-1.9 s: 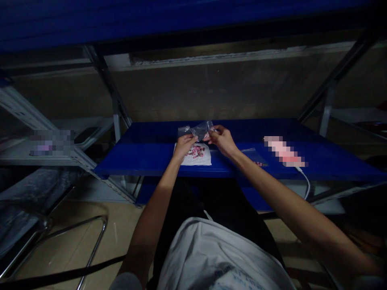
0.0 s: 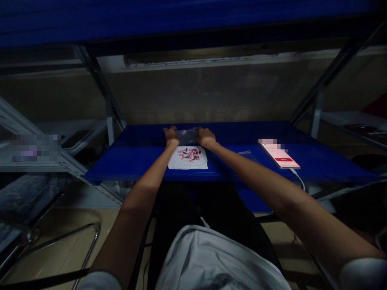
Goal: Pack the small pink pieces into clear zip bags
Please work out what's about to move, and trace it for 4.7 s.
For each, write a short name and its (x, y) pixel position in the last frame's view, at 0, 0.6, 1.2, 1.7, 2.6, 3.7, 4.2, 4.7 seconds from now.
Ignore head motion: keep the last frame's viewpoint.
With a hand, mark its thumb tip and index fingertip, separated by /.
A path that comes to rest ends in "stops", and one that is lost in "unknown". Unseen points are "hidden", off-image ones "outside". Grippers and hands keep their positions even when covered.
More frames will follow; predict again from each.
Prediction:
clear zip bag: (191, 135) (204, 136) stops
clear zip bag: (247, 157) (247, 157) (255, 164) (250, 159) (247, 162) (238, 159) (240, 160) (237, 150)
left hand: (176, 136)/(176, 129) (175, 130)/(174, 126) (245, 155)/(245, 155) (234, 152)/(231, 152) (231, 159)/(232, 158) (223, 155)/(224, 158) (221, 155)/(230, 155) (220, 151)/(226, 146)
right hand: (197, 136)/(197, 132) (216, 132)/(214, 130) (245, 157)/(246, 156) (243, 157)/(239, 151) (230, 156)/(231, 159) (228, 158)/(227, 160) (232, 151)/(233, 158) (236, 143)/(237, 140)

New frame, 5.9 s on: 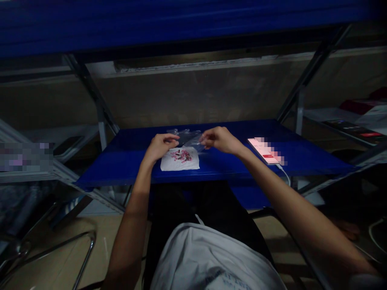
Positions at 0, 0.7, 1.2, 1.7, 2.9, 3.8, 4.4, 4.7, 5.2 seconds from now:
clear zip bag: (191, 143) (174, 146) (176, 145) (180, 142) (198, 134) (193, 136) stops
left hand: (179, 144)/(180, 139) (174, 155)/(176, 153) (173, 154)/(176, 153) (177, 148)/(176, 143) (192, 130)/(195, 126) (160, 141)/(160, 135) (153, 154)/(157, 152) stops
right hand: (202, 144)/(200, 144) (182, 143)/(177, 145) (180, 144)/(178, 140) (187, 138)/(187, 138) (201, 137)/(205, 136) (211, 142)/(210, 141) (220, 153)/(217, 154) (224, 153)/(219, 149) (223, 154)/(218, 152)

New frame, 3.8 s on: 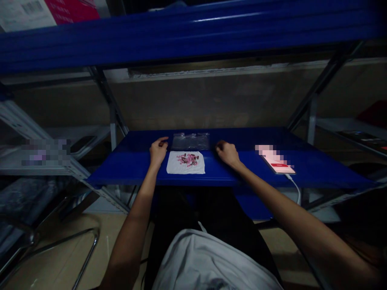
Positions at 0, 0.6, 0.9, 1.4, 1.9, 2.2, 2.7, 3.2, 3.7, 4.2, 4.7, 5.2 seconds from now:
clear zip bag: (182, 142) (182, 142) (182, 142) (182, 142) (182, 142) (182, 142) (181, 141) (178, 139) (182, 151) (196, 155) (195, 157) (190, 157)
left hand: (167, 144)/(168, 138) (160, 156)/(163, 154) (160, 157)/(164, 155) (160, 157)/(162, 154) (157, 161)/(163, 161) (158, 161)/(164, 159) (175, 143)/(171, 141) (176, 140)/(175, 140) (185, 159)/(185, 148) (195, 164)/(193, 146) (198, 162)/(196, 143) (201, 162)/(200, 147)
right hand: (217, 148)/(216, 146) (226, 159)/(223, 159) (230, 160)/(226, 155) (229, 160)/(225, 157) (226, 161)/(222, 159) (226, 161)/(222, 160) (196, 142)/(192, 137) (184, 135)/(185, 130) (197, 144)/(198, 144) (204, 153)/(209, 152) (201, 158)/(204, 158) (196, 159)/(196, 160)

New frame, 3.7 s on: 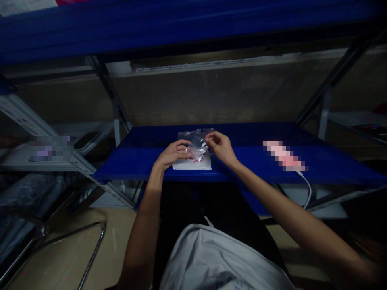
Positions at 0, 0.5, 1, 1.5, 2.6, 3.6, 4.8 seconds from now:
clear zip bag: (198, 145) (203, 148) (203, 149) (202, 150) (198, 144) (189, 146) (194, 150)
left hand: (192, 155)/(191, 144) (202, 160)/(200, 141) (205, 158)/(203, 138) (208, 158)/(207, 143) (205, 151)/(202, 137) (196, 150)/(193, 140) (202, 155)/(200, 145)
right hand: (204, 140)/(205, 139) (212, 148)/(216, 147) (208, 153)/(211, 154) (204, 154)/(204, 156) (203, 147)/(203, 150) (202, 154)/(205, 154) (202, 143)/(199, 143)

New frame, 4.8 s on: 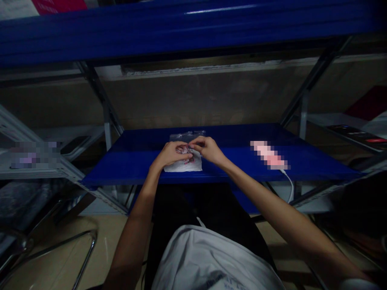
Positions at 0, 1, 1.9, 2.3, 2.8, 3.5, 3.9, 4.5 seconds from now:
right hand: (192, 145)/(189, 145) (196, 154)/(193, 156) (195, 153)/(193, 154) (197, 159)/(193, 161) (198, 155)/(195, 156) (196, 155)/(193, 157) (197, 161)/(193, 163) (188, 146)/(186, 148)

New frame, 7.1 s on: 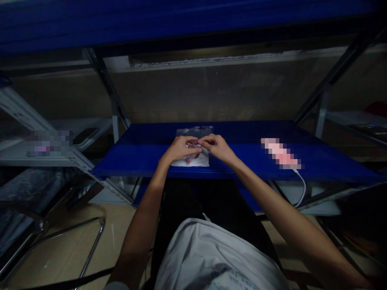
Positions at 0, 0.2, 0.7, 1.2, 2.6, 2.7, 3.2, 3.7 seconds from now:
clear zip bag: (192, 151) (195, 151) (212, 152) (219, 155) (223, 158) (225, 159) (228, 160) (226, 154)
left hand: (201, 151)/(201, 143) (202, 153)/(203, 142) (209, 142)/(207, 142) (218, 149)/(215, 150) (220, 149)/(221, 151) (223, 149)/(223, 150) (226, 151)/(226, 152) (222, 151)/(224, 145)
right hand: (198, 142)/(196, 146) (199, 148)/(200, 155) (218, 144)/(218, 139) (226, 146)/(228, 150) (224, 150)/(225, 152) (226, 149)/(226, 152) (232, 150)/(231, 154) (229, 154)/(230, 147)

